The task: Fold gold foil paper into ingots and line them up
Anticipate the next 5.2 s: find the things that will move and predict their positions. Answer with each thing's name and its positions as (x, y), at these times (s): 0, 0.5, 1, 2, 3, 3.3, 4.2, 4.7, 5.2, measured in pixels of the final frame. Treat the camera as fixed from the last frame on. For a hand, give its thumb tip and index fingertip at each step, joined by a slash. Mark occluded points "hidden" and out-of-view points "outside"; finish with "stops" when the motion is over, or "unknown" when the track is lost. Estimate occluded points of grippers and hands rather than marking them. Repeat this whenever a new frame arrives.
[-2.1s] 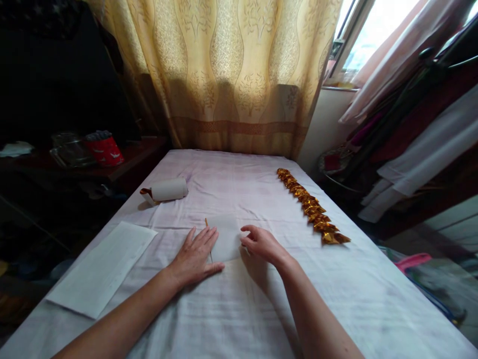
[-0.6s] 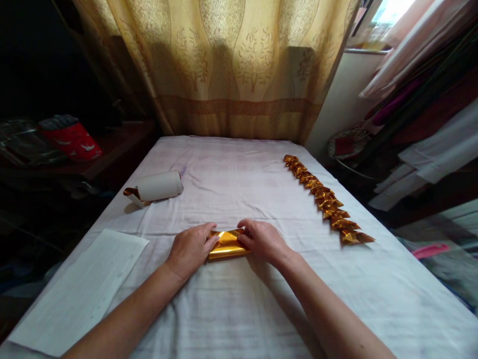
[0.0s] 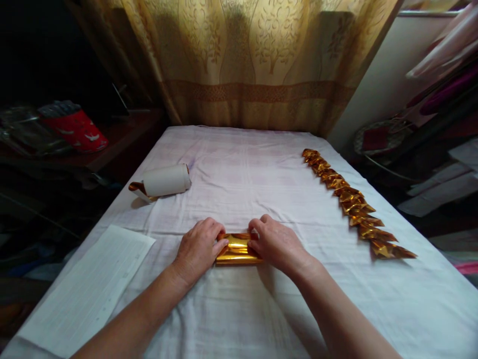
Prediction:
gold foil paper sheet with white back: (238, 249) (238, 249) (237, 250) (238, 254) (237, 240) (236, 240) (234, 238) stops
left hand: (225, 240)/(222, 239) (224, 240)/(226, 238) (225, 240)/(226, 240) (226, 243)/(230, 239) (222, 228)/(220, 231) (221, 227)/(220, 230) (220, 227)/(221, 230) (225, 234)/(222, 231) (226, 234)/(223, 232)
right hand: (253, 241)/(251, 234) (253, 244)/(248, 234) (251, 241)/(247, 234) (251, 244)/(245, 242) (257, 228)/(256, 232) (256, 227)/(254, 232) (254, 225)/(250, 221) (250, 230)/(243, 235) (243, 227)/(244, 230)

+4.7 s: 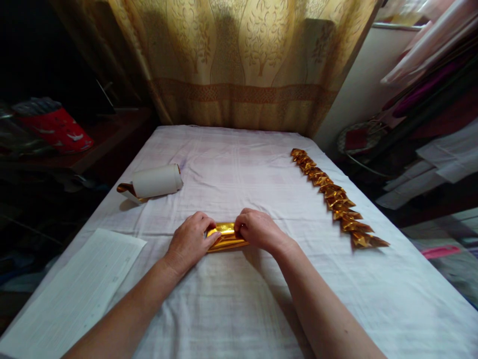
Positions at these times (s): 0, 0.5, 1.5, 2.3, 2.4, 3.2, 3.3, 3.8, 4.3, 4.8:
gold foil paper sheet with white back: (226, 236) (225, 236) (225, 236) (228, 237) (228, 237) (228, 237) (228, 237) (227, 237) (230, 225) (227, 222)
left hand: (217, 233)/(215, 230) (218, 233)/(215, 231) (220, 235)/(214, 231) (220, 237)/(215, 232) (220, 236)/(214, 232) (230, 248)/(224, 248) (225, 248)/(220, 248) (207, 250)/(208, 246) (220, 235)/(223, 230) (221, 233)/(221, 228)
right hand: (241, 228)/(235, 233) (234, 225)/(236, 228) (226, 238)/(235, 233) (232, 275)/(228, 244) (236, 276)/(233, 244) (240, 276)/(239, 244) (240, 276)/(239, 244) (241, 276)/(239, 243) (242, 249)/(242, 231) (226, 232)/(222, 217)

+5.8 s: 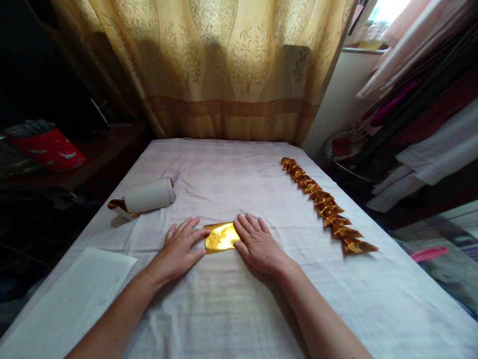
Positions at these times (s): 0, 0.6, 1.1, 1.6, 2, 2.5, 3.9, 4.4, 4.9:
left hand: (203, 247)/(209, 233) (219, 274)/(224, 242) (219, 251)/(220, 244) (217, 247)/(214, 247) (214, 243)/(210, 246) (210, 239)/(206, 245) stops
right hand: (235, 241)/(233, 222) (236, 243)/(234, 222) (244, 250)/(235, 230) (240, 248)/(235, 239) (240, 239)/(237, 240) (241, 235)/(239, 240) (243, 234)/(243, 239) (243, 236)/(243, 238) (242, 237)/(235, 238)

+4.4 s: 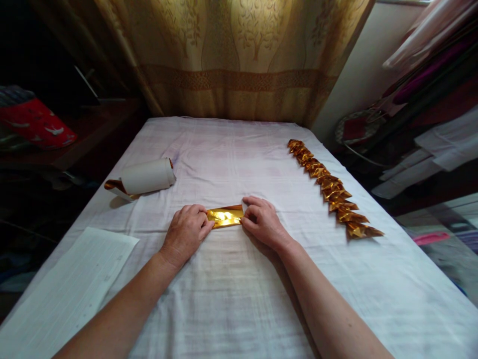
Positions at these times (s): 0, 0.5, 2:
left hand: (210, 221)/(206, 227) (209, 223)/(205, 225) (211, 241)/(218, 231)
right hand: (245, 219)/(245, 221) (243, 220)/(237, 221) (246, 217)/(235, 213)

